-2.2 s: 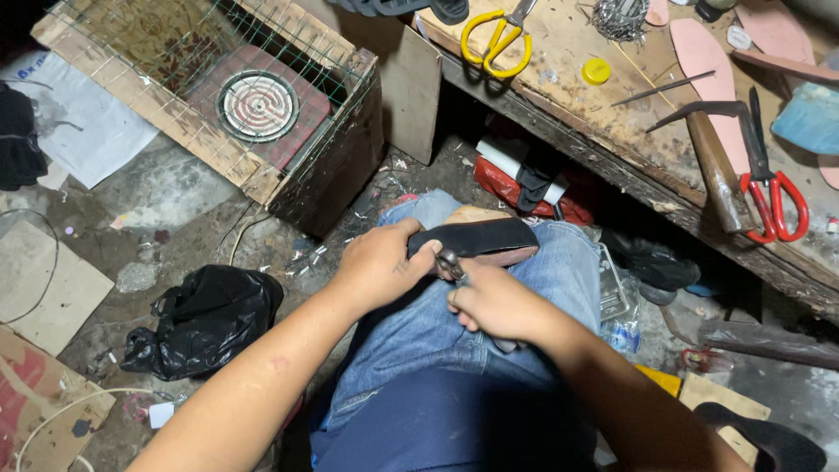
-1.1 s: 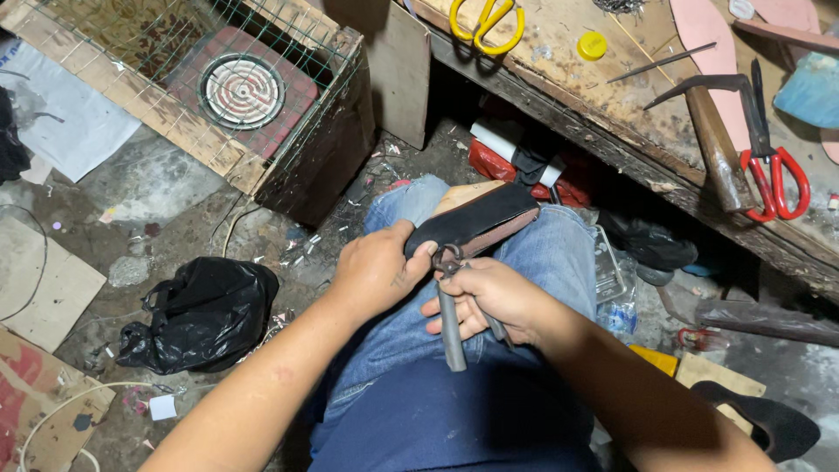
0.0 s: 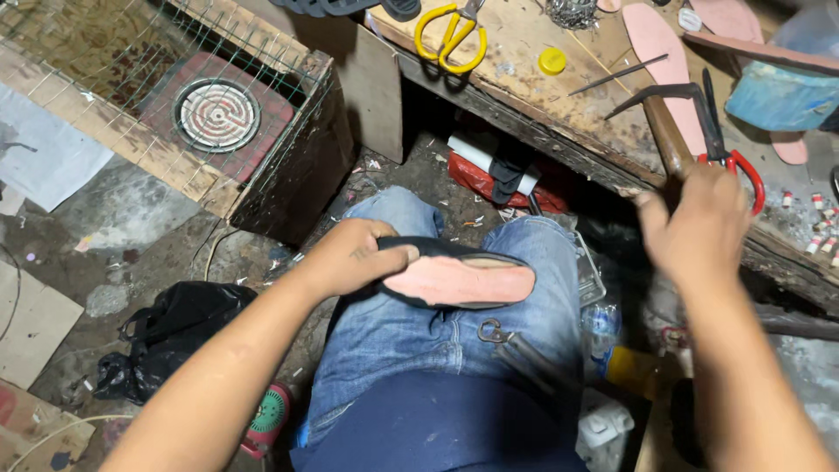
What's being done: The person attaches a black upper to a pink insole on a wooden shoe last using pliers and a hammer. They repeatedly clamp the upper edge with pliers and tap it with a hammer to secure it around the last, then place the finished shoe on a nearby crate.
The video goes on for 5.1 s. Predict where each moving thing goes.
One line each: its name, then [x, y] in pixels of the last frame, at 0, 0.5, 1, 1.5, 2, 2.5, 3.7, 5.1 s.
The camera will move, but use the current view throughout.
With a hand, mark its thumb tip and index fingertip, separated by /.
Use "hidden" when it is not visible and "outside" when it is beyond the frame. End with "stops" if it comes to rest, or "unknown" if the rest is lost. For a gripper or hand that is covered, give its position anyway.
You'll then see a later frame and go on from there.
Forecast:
black shoe with pink insole on a wooden last: [456, 275] [454, 250] [447, 239] [442, 241] [426, 242] [430, 239] [449, 243] [388, 228]
wooden-handled cobbler's hammer: [669, 135] [654, 143] [477, 239] [539, 179] [423, 233] [471, 211] [468, 249] [556, 273]
left hand: [408, 254]/[391, 261] [419, 248]/[400, 217] [420, 235]/[403, 209] [412, 240]/[395, 209] [411, 248]/[394, 217] [404, 244]/[385, 212] [408, 241]/[387, 212] [370, 221]/[363, 166]
right hand: [637, 196]/[680, 172] [635, 193]/[635, 176] [497, 285]/[507, 267] [502, 239]/[508, 241] [458, 268]/[489, 257] [459, 261]/[474, 235] [484, 291]/[505, 282] [532, 291]/[552, 242]

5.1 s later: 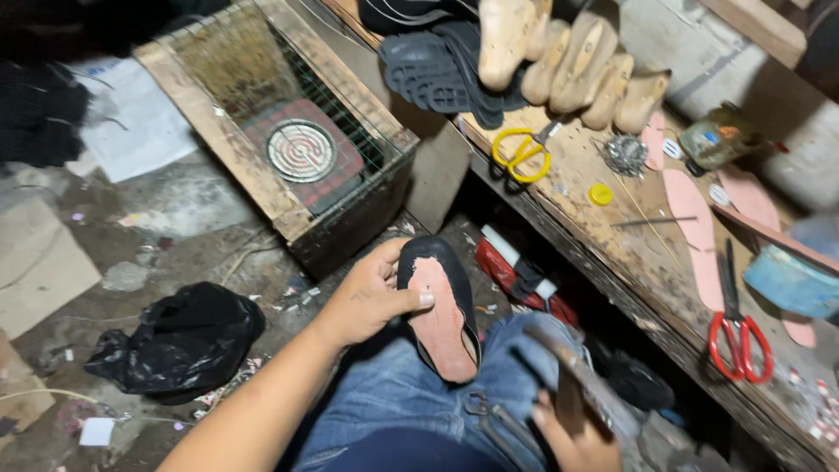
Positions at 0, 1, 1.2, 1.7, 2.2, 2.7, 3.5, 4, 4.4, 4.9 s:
black shoe with pink insole on a wooden last: [439, 308] [476, 337] [463, 337] [411, 317] [383, 280] [401, 268] [446, 339] [454, 339] [454, 340] [426, 343]
wooden-handled cobbler's hammer: [572, 391] [612, 385] [600, 385] [518, 340] [608, 276] [656, 272] [663, 296] stops
left hand: [428, 299]/[433, 252] [471, 362]/[491, 310] [460, 364]/[481, 314] [404, 335]/[406, 281] [374, 274]/[356, 229] [400, 270]/[388, 220] [429, 344]/[429, 299] [431, 346]/[418, 334] [424, 336]/[418, 317] [394, 308]/[412, 291]
right hand: [541, 400]/[568, 360] [598, 427]/[617, 360] [592, 427]/[610, 358] [506, 380]/[524, 321] [593, 306]/[616, 263] [639, 294]/[667, 263] [465, 351]/[486, 315] [453, 351]/[480, 310] [449, 355]/[480, 312] [454, 385]/[439, 360]

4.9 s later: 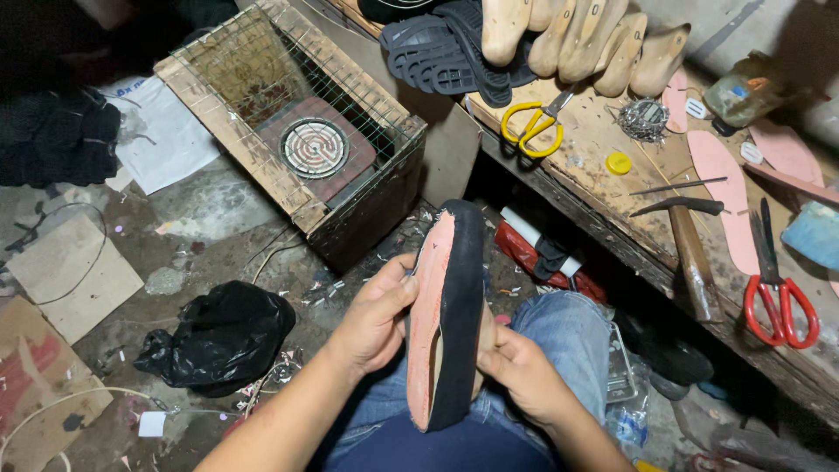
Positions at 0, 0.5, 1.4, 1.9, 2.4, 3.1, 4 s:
black shoe with pink insole on a wooden last: [447, 315] [447, 322] [452, 289] [469, 327] [458, 322] [450, 329] [479, 338]
left hand: [412, 280]/[430, 264] [423, 296]/[447, 286] [424, 233]/[437, 218] [470, 308]/[482, 272] [467, 308]/[456, 271] [462, 306]/[473, 235] [501, 338]/[509, 254]
right hand: [478, 354]/[462, 332] [480, 367]/[483, 350] [476, 382]/[459, 362] [525, 294]/[520, 251] [515, 294]/[512, 262] [491, 288]/[484, 271] [530, 287]/[534, 284]

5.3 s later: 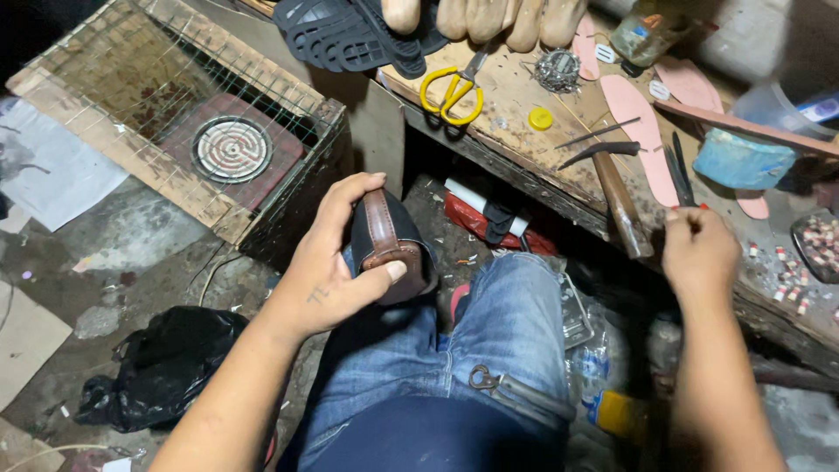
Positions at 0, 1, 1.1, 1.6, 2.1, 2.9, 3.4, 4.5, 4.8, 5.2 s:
black shoe with pink insole on a wooden last: [391, 246] [377, 204] [371, 198] [356, 190] [368, 186] [385, 208] [460, 231] [436, 235] [430, 256] [394, 228]
thin metal awl rod: [598, 132] [598, 132] [598, 132] [589, 122] [583, 118] [449, 254] [437, 294] [504, 315] [523, 315] [501, 304]
left hand: [395, 270]/[378, 183] [341, 160]/[351, 138] [338, 154]/[349, 132] [304, 138]/[328, 127] [322, 148]/[339, 129] [393, 209]/[374, 152] [476, 272]/[481, 206] [448, 278]/[440, 195] [444, 287]/[440, 225] [414, 256]/[393, 196]
right hand: [669, 209]/[676, 212] [540, 153]/[555, 123] [529, 153]/[558, 112] [544, 144]/[541, 148] [539, 150]/[548, 125] [463, 262]/[441, 243] [463, 309]/[453, 287] [488, 267]/[479, 256] [503, 278]/[494, 267] [511, 319]/[502, 312]

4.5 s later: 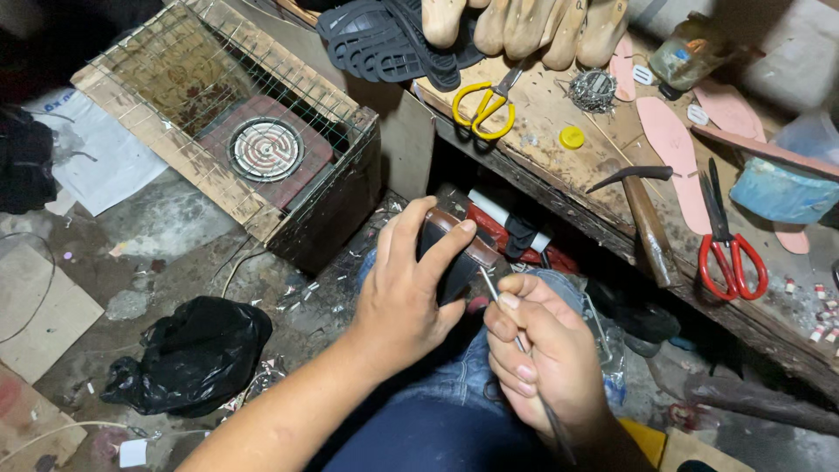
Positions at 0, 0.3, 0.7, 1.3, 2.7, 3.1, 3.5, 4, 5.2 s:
black shoe with pink insole on a wooden last: [459, 260] [451, 281] [418, 251] [415, 235] [490, 339] [480, 348] [492, 313] [457, 228] [495, 299]
grey metal pliers: [496, 391] [496, 391] [496, 391] [496, 391] [553, 427] [574, 445] [558, 385] [497, 268] [581, 391]
thin metal awl rod: [522, 344] [541, 345] [518, 332] [689, 193] [665, 208] stops
left hand: [468, 303]/[466, 222] [463, 311]/[464, 253] [436, 279]/[419, 220] [440, 268]/[393, 177] [502, 358]/[505, 290] [516, 390]/[533, 334] [501, 346]/[513, 271] [467, 245]/[468, 183] [553, 338]/[584, 305]
right hand: [509, 295]/[500, 284] [523, 306]/[514, 295] [528, 348]/[519, 339] [670, 179]/[693, 160] outside/[523, 387] outside/[555, 428] [539, 413]/[537, 379] [472, 270]/[484, 257] [562, 384]/[546, 373]

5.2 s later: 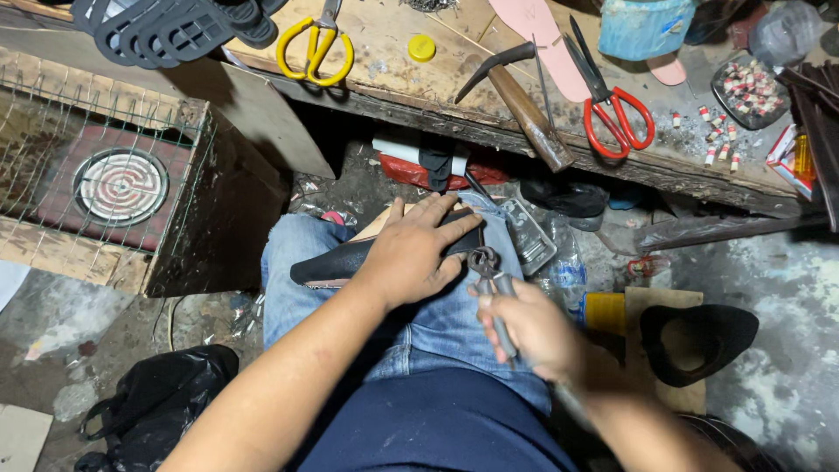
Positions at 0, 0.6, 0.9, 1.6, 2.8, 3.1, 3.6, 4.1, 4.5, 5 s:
black shoe with pink insole on a wooden last: [387, 249] [395, 249] [399, 250] [419, 257] [264, 243] [282, 218] [378, 242] [384, 246] [382, 245] [388, 250]
grey metal pliers: [498, 304] [490, 319] [499, 310] [489, 337] [336, 270] [360, 255] [477, 290] [487, 301] [480, 307] [490, 316]
left hand: [458, 264]/[476, 218] [474, 250]/[482, 206] [470, 261]/[484, 208] [460, 279]/[478, 200] [301, 282]/[228, 185] [310, 250]/[274, 162] [458, 243]/[466, 201] [461, 252]/[474, 216] [457, 254]/[466, 203] [465, 258]/[475, 213]
right hand: [485, 303]/[471, 297] [493, 320]/[466, 304] [506, 302]/[469, 290] [481, 344]/[459, 306] [337, 284]/[351, 264] [352, 264]/[364, 267] [474, 277]/[449, 271] [473, 294]/[455, 293] [478, 300]/[450, 283] [480, 301]/[466, 309]

